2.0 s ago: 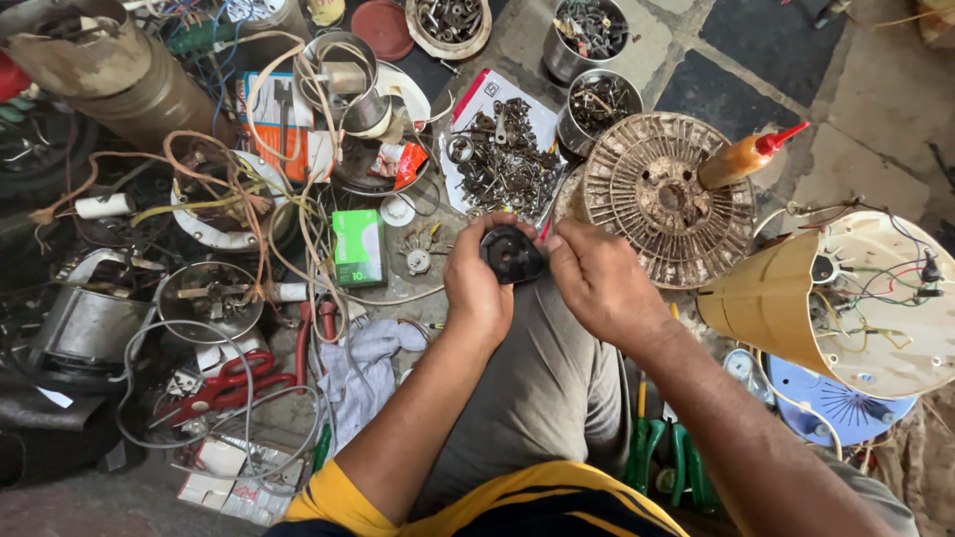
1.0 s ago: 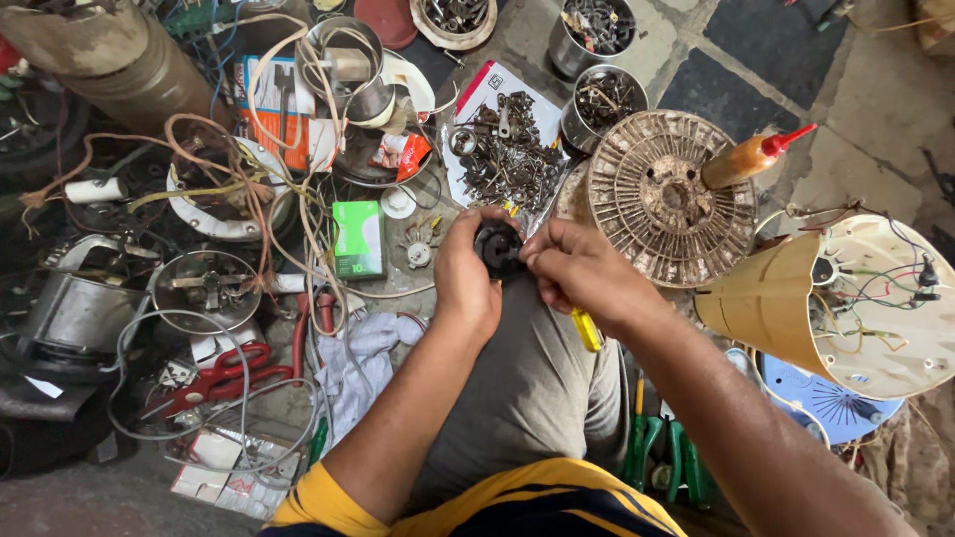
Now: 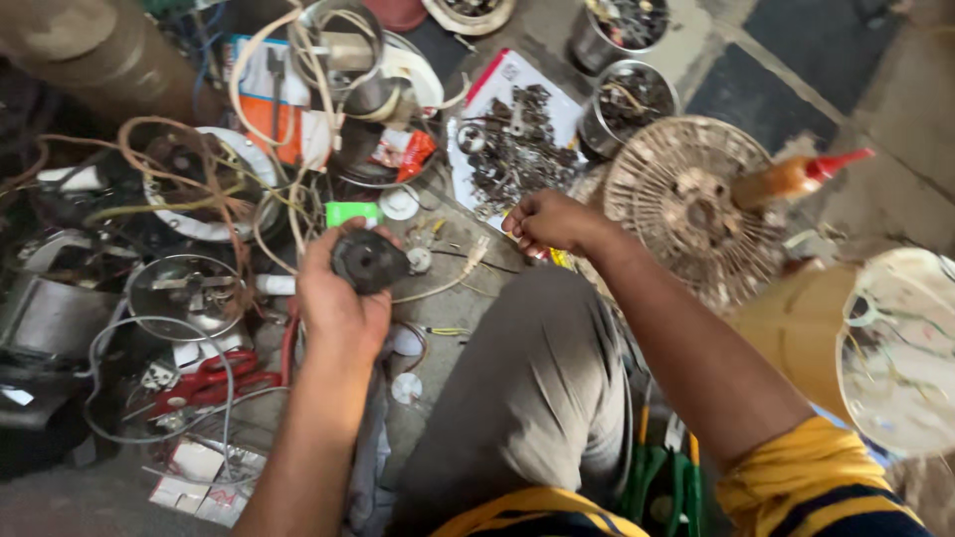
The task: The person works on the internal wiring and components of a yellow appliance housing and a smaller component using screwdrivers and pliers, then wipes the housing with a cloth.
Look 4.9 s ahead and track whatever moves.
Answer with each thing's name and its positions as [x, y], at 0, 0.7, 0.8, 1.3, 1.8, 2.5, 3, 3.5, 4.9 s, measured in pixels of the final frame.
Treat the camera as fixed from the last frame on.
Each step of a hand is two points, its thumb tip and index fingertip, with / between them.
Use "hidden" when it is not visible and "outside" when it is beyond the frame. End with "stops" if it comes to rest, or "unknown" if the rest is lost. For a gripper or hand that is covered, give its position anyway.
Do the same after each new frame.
black round plastic component: [369, 261] [392, 258] [387, 258] [402, 244] [411, 253] [448, 201] [495, 229] [534, 243] [534, 243]
small yellow-handled screwdriver: [555, 257] [523, 225] [526, 207] [437, 250] [432, 266] [484, 219] [514, 224] [534, 269] [534, 269]
white rotary switch with short wires: [419, 258] [419, 258] [419, 258] hidden hidden hidden [407, 258] [449, 251] [620, 477]
left hand: [334, 232]/[357, 224] [363, 230]/[383, 228] [358, 229]/[376, 226] [368, 212]/[389, 210] [385, 223]/[404, 221] [392, 204]/[411, 200] [420, 267]/[389, 255] [465, 266]/[441, 232] outside
right hand: [523, 225]/[510, 229] [493, 190]/[487, 180] [502, 160]/[494, 163] [439, 265]/[431, 229] [444, 281]/[433, 252] [480, 231]/[472, 202] [508, 237]/[509, 237] [563, 264]/[551, 259] [719, 450]/[693, 445]

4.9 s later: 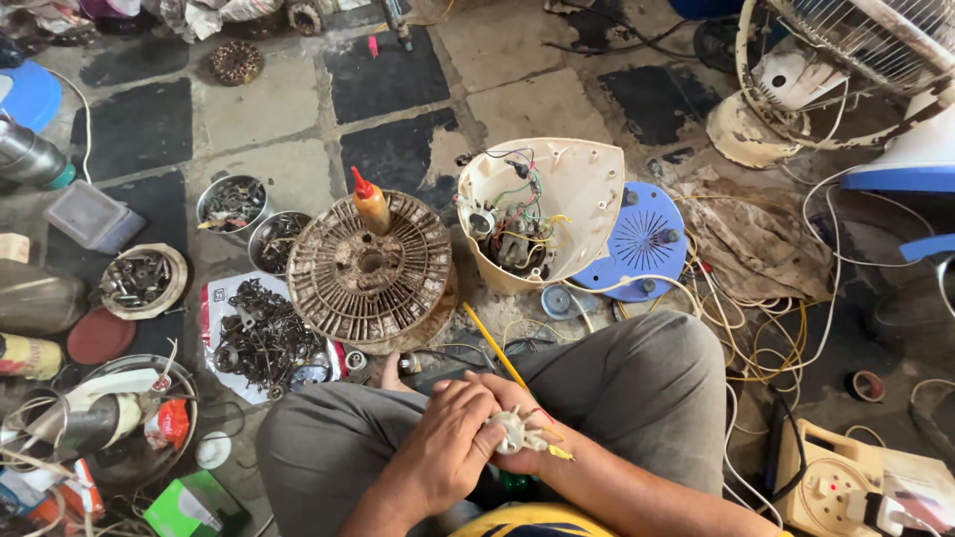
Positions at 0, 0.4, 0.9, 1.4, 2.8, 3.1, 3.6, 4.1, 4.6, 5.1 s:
white rotary switch with short wires: [509, 433] [463, 390] [484, 391] [507, 374] [502, 386] [508, 374] [510, 378] [504, 381] [515, 367] [509, 368]
yellow appliance housing with wiring: [537, 212] [537, 212] [537, 212] [537, 212] [503, 226] [514, 230] [492, 212] [488, 216] [508, 227] [522, 232]
left hand: [504, 425]/[496, 420] [453, 383]/[455, 371] [477, 383]/[491, 354] [497, 368]/[510, 331] [499, 297]/[504, 295] [479, 301]/[489, 297] [459, 250]/[459, 241] [461, 253]/[459, 245] [476, 294]/[486, 292] [493, 328]/[515, 306]
right hand: [465, 372]/[443, 391] [485, 378]/[471, 377] [499, 382]/[500, 406] [521, 364]/[504, 389] [522, 372]/[501, 392] [527, 362]/[492, 384] [528, 367]/[494, 388] [521, 369]/[489, 393] [534, 354]/[498, 383] [529, 352]/[502, 378]

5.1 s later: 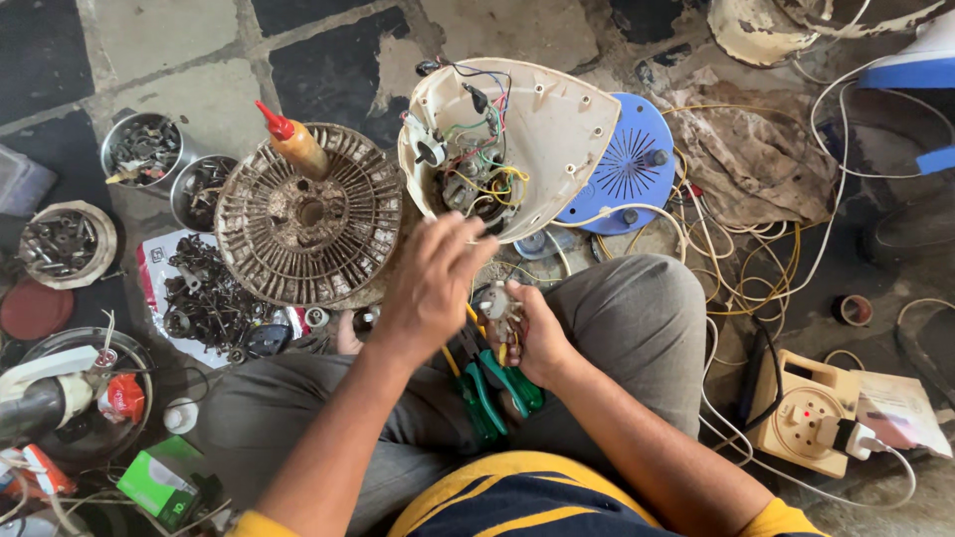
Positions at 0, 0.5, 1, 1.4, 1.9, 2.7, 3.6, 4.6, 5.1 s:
white rotary switch with short wires: [494, 304] [445, 310] [391, 274] [392, 273] [483, 312] [467, 292] [436, 242] [559, 309] [475, 167]
yellow appliance housing with wiring: [504, 149] [504, 149] [504, 149] [504, 149] [504, 149] [504, 149] [493, 152] [483, 138] [481, 135]
left hand: [465, 267]/[489, 240] [454, 317]/[442, 287] [397, 276]/[392, 258] [406, 270]/[398, 257] [481, 307]/[485, 297] [480, 283]/[470, 263] [445, 246]/[438, 217] [566, 298]/[555, 285] [487, 182]/[490, 159]
right hand: [516, 286]/[487, 315] [508, 285]/[489, 308] [528, 248]/[523, 240] [529, 223]/[525, 202] [555, 254]/[567, 246] [539, 252]/[509, 259] [525, 246]/[508, 254] [549, 227]/[533, 232] [545, 224]/[534, 223]

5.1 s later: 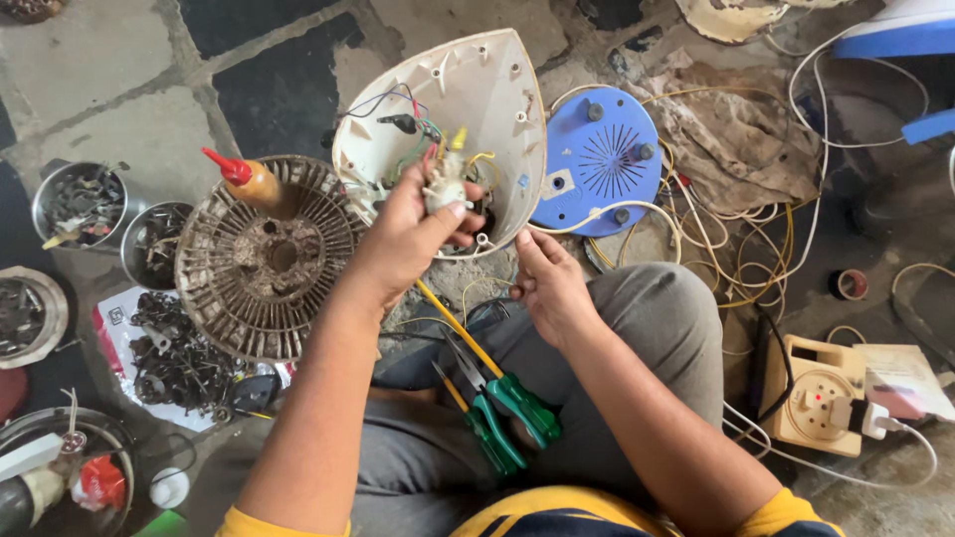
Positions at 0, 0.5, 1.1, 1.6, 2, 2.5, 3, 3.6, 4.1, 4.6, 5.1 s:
white rotary switch with short wires: [445, 188] [470, 195] [479, 203] [473, 217] [482, 202] hidden hidden hidden hidden [463, 202] [470, 208]
yellow appliance housing with wiring: [445, 145] [432, 145] [430, 151] [437, 155] [433, 151] [422, 153] stops
left hand: [461, 205]/[459, 176] [472, 208]/[469, 180] [482, 214]/[462, 199] [464, 214]/[460, 205] [470, 219]/[473, 214] [506, 189]/[472, 182] [479, 188]/[475, 179] [458, 175]/[462, 172] [501, 213]/[489, 204] [465, 205]/[456, 209] [456, 218]/[457, 210]
right hand: [525, 234]/[513, 231] [518, 235]/[508, 240] [519, 238]/[511, 252] [528, 242]/[522, 267] [526, 240]/[519, 262] [516, 239]/[509, 257] [516, 234]/[512, 254] [514, 237]/[507, 245] [514, 233]/[504, 241] [508, 236]/[500, 244] [514, 238]/[509, 256]

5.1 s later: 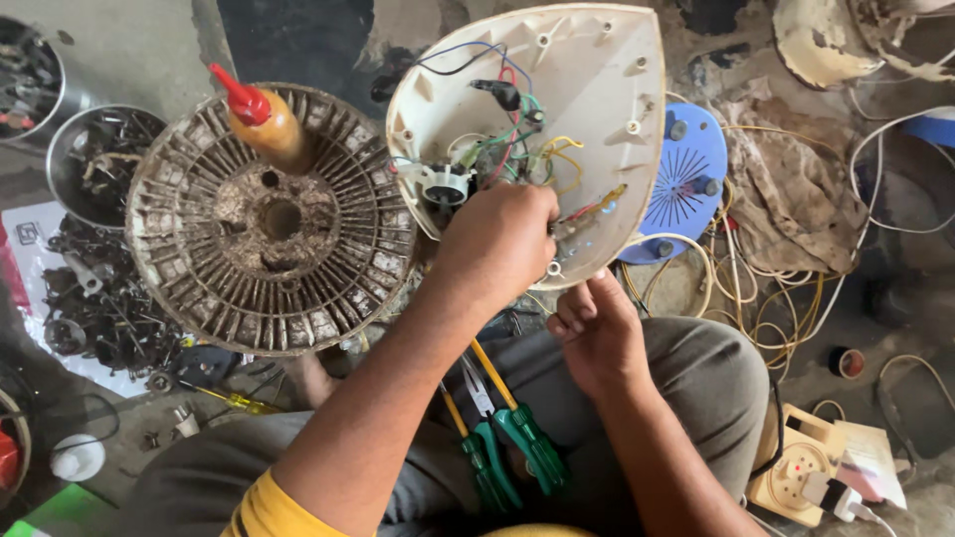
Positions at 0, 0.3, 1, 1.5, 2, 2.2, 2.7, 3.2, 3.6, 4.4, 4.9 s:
white rotary switch with short wires: [564, 225] [571, 228] [570, 230] [587, 231] [593, 224] [586, 225] hidden hidden hidden hidden hidden
yellow appliance housing with wiring: [528, 142] [530, 140] [525, 140] [527, 134] [546, 122] [567, 123] [567, 163] [564, 158] [564, 158] [558, 163] [560, 167]
left hand: [544, 234]/[546, 222] [540, 233]/[545, 230] [562, 217]/[556, 216] [573, 252]/[555, 248] [568, 256]/[571, 235] [570, 256]/[587, 218] [545, 218]/[558, 167] [534, 196]/[545, 152] [539, 198]/[543, 149] [539, 200]/[547, 151] [550, 212]/[557, 155]
right hand: [601, 269]/[589, 288] [600, 269]/[588, 289] [594, 266]/[583, 280] [591, 260]/[581, 263] [600, 251]/[587, 249] [598, 249]/[588, 248] [601, 245]/[595, 225] [616, 237]/[600, 234] [631, 241]/[613, 231] [591, 198]/[597, 188] [600, 196]/[612, 201]

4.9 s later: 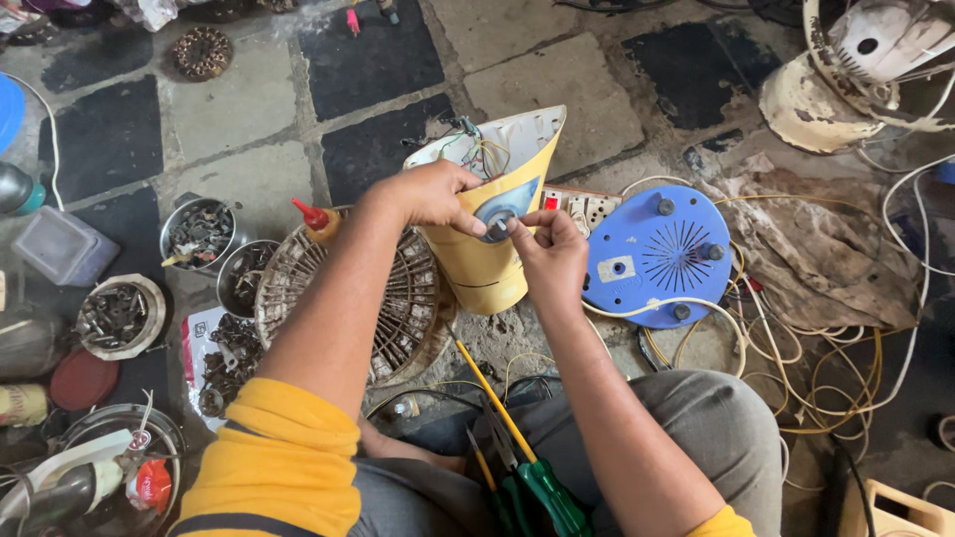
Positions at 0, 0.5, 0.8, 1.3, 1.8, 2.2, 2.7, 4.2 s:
white rotary switch with short wires: hidden [530, 241] [538, 277] [528, 277] [521, 277] stops
yellow appliance housing with wiring: [486, 209] [496, 184] [504, 215] stops
left hand: [480, 237]/[489, 204] [530, 276]/[524, 249] [530, 279]/[532, 279] [524, 273]/[530, 270] [516, 270]/[525, 263] stops
right hand: [512, 222]/[523, 225] [557, 260]/[554, 263] [553, 295]/[553, 294] [548, 302]/[547, 301] [548, 301]/[548, 304] [544, 299]/[545, 298] stops

